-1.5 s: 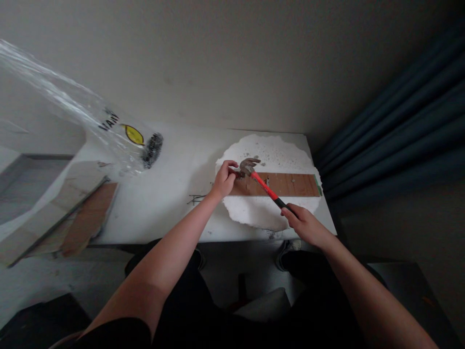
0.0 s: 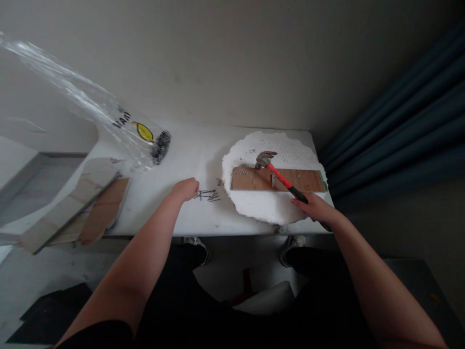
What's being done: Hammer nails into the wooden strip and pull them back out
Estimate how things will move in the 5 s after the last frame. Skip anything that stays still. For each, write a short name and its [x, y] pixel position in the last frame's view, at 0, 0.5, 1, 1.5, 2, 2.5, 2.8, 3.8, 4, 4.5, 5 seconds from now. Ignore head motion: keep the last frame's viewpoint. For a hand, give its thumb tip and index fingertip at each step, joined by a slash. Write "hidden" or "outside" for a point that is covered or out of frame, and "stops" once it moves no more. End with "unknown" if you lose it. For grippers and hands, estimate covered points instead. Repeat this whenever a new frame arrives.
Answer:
thin metal nail: [198, 190] [215, 171] [246, 168] [251, 168] stops
left hand: [195, 193]/[196, 193] [214, 173]/[213, 171] [247, 171]/[247, 170] [251, 170]/[251, 168] [250, 170]/[251, 167] [251, 170]/[252, 167] [251, 171]/[251, 165] [251, 172]/[246, 160] stops

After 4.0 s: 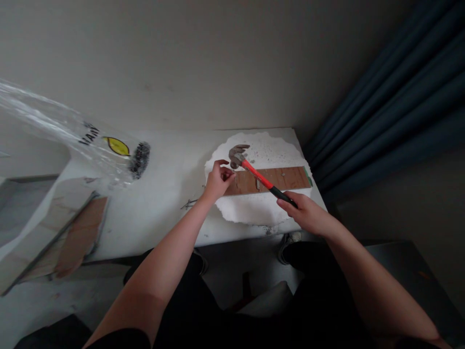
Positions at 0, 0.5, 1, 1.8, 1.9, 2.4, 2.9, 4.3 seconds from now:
left hand: [235, 175]/[228, 165] [235, 176]/[229, 165] [235, 176]/[228, 165] [235, 177]/[229, 165] [235, 177]/[229, 165] [235, 177]/[229, 167] [232, 179]/[228, 165] [213, 166]/[209, 158]

